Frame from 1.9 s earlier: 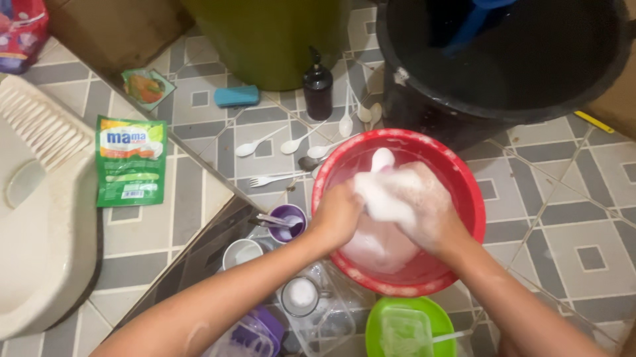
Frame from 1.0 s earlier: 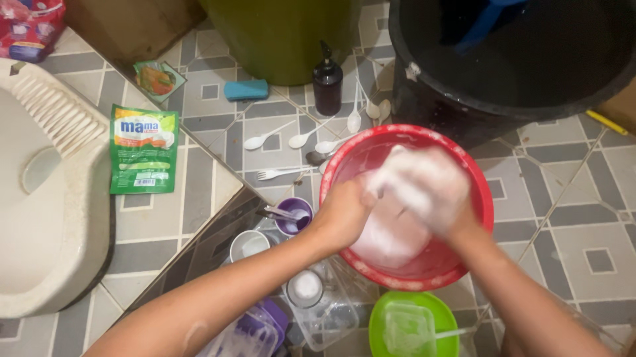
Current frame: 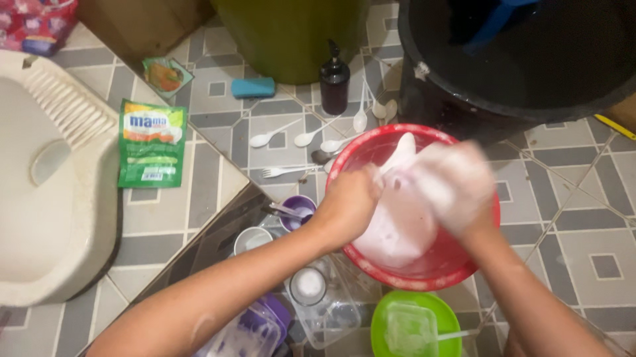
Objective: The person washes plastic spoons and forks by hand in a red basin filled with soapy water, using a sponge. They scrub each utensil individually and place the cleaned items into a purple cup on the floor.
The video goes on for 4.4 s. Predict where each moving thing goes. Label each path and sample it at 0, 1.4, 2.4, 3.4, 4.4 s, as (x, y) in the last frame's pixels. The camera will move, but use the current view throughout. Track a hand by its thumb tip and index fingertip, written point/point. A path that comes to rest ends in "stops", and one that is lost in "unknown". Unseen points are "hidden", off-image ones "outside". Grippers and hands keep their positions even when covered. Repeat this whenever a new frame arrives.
pink and yellow sponge: (429, 180) (428, 179) hidden hidden (387, 152)
white plastic spoon: (392, 163) (403, 204) (265, 213) hidden hidden
white plastic spoon: (314, 133) (314, 133) (314, 133) (306, 132) (357, 132)
left hand: (375, 180)/(374, 186) (394, 219)/(389, 214) (293, 218)/(291, 216) (316, 124)/(315, 123) (363, 137)/(375, 139)
right hand: (404, 174)/(405, 164) (418, 144)/(408, 149) (377, 224)/(382, 232) (359, 206)/(366, 211) (387, 166)/(385, 148)

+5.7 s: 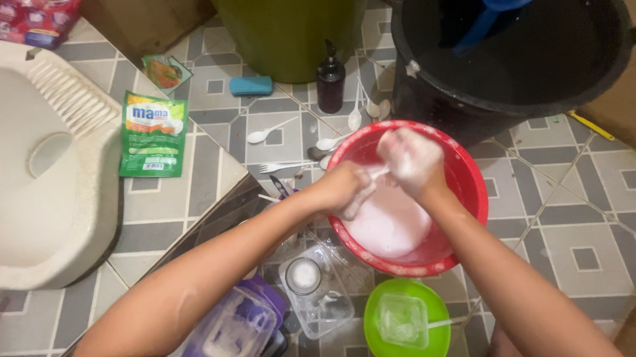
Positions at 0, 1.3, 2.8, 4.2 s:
white plastic spoon: (378, 175) (368, 177) (369, 175) (395, 186)
left hand: (368, 181)/(368, 193) (364, 183)/(370, 191) (363, 190)/(361, 182) (385, 200)/(380, 207)
right hand: (393, 140)/(393, 148) (390, 174)/(384, 157) (372, 210)/(382, 212) (409, 137)/(398, 146)

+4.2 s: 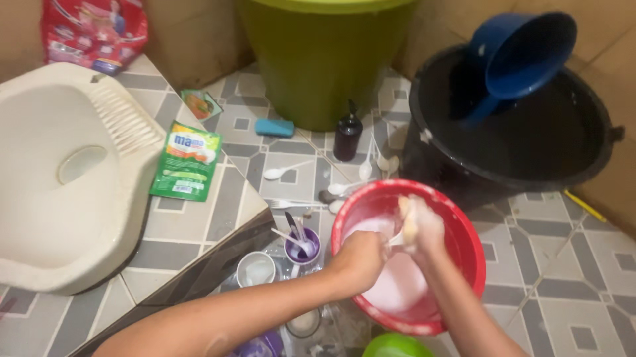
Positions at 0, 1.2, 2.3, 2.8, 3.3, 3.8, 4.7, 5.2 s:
pink and yellow sponge: (407, 220) (411, 230) (398, 239) (405, 222) (408, 230) (397, 230) hidden hidden
white plastic spoon: (396, 240) (400, 223) (391, 213) (388, 216) (385, 227) (351, 237) hidden hidden
left hand: (385, 252)/(379, 258) (380, 234)/(378, 241) (368, 232)/(371, 235) (367, 239)/(368, 241) (368, 243)/(368, 247) (345, 244)/(344, 248) (332, 190)/(334, 190) (353, 191)/(352, 185)
right hand: (410, 197)/(400, 203) (410, 197)/(404, 205) (400, 231)/(403, 219) (401, 238)/(392, 228) (402, 219)/(401, 210) (391, 202)/(387, 217) (413, 289)/(428, 302) (387, 266)/(397, 274)

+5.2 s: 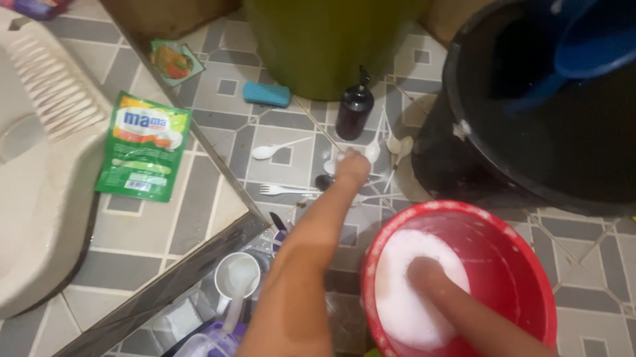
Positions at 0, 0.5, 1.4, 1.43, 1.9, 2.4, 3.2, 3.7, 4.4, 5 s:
pink and yellow sponge: hidden hidden (458, 248) (462, 250) (483, 230) (469, 238) (441, 286) (454, 266) (485, 255) (467, 266)
white plastic spoon: (344, 163) (379, 145) (450, 222) (450, 222) (447, 240) (426, 253) (427, 255) (428, 260) (428, 251) (431, 253)
left hand: (361, 174)/(361, 167) (375, 128)/(377, 129) (447, 230)/(442, 222) (448, 229)/(441, 222) (426, 225)/(426, 219) (401, 255)/(408, 267) (395, 265)/(396, 278) (403, 268)/(403, 278) (398, 260)/(404, 254) (400, 263)/(405, 269)
right hand: (393, 269)/(403, 278) (397, 273)/(406, 281) (445, 242)/(444, 231) (440, 245)/(448, 228) (472, 238)/(471, 230) (456, 252)/(480, 226) (440, 263)/(440, 254) (447, 261)/(443, 251) (510, 250)/(498, 230) (444, 261)/(440, 252)

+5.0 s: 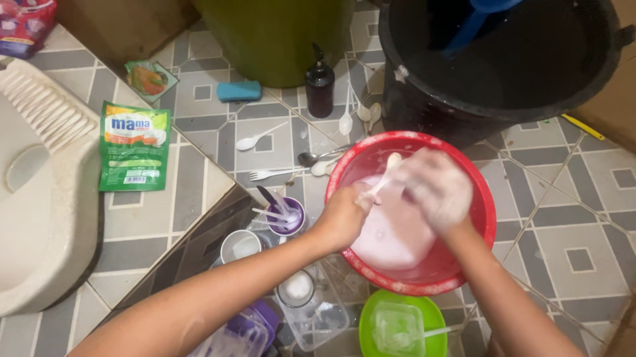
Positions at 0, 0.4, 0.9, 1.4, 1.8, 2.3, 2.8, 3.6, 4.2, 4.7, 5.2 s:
pink and yellow sponge: (417, 180) (399, 193) (398, 183) (408, 204) (418, 223) (396, 197) (402, 190) (411, 168) (417, 192) (403, 188) (409, 205)
white plastic spoon: (385, 176) (388, 175) (384, 194) (377, 180) (376, 175) (383, 176) (374, 190) (393, 199) (420, 179) (386, 176) (382, 164)
left hand: (369, 197)/(375, 202) (370, 199)/(375, 201) (370, 206)/(365, 209) (360, 197)/(362, 202) (361, 192)/(362, 196) (366, 197)/(378, 197) (367, 196)/(370, 200) (381, 216)/(385, 204) (391, 214)/(392, 212) (396, 177)/(388, 169) (383, 159)/(379, 143)
right hand: (398, 181)/(394, 175) (396, 178)/(386, 174) (399, 173)/(387, 165) (375, 227)/(369, 227) (412, 226)/(402, 225) (388, 182)/(383, 177) (391, 194)/(391, 181) (402, 170)/(411, 165) (416, 163)/(409, 170) (381, 194)/(384, 179) (394, 202)/(400, 213)

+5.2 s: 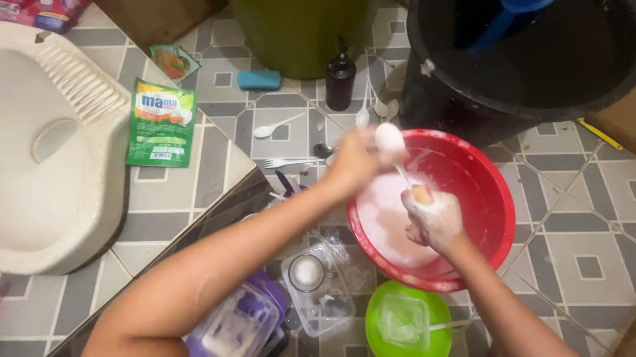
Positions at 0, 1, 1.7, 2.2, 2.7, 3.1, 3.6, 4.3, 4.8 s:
pink and yellow sponge: (420, 200) (427, 192) (392, 201) hidden hidden hidden (412, 139) (427, 156) (406, 155)
white plastic spoon: (396, 159) (410, 194) (312, 181) hidden hidden hidden hidden hidden hidden
metal spoon: (328, 150) (328, 150) (328, 150) (328, 150) (344, 141) (344, 124) (344, 75) (389, 168) (370, 159)
left hand: (399, 152)/(395, 137) (408, 213)/(407, 219) (303, 181)/(301, 178) (320, 166)/(320, 162) (358, 133)/(356, 133) (341, 118)/(342, 115) (336, 56)/(343, 67) (382, 163)/(381, 172) (362, 180)/(370, 191)
right hand: (406, 197)/(411, 208) (417, 171)/(413, 173) (383, 197)/(395, 208) (399, 230)/(410, 233) (385, 226)/(391, 227) (382, 210)/(384, 209) (403, 149)/(398, 145) (420, 149)/(418, 144) (403, 158)/(418, 128)

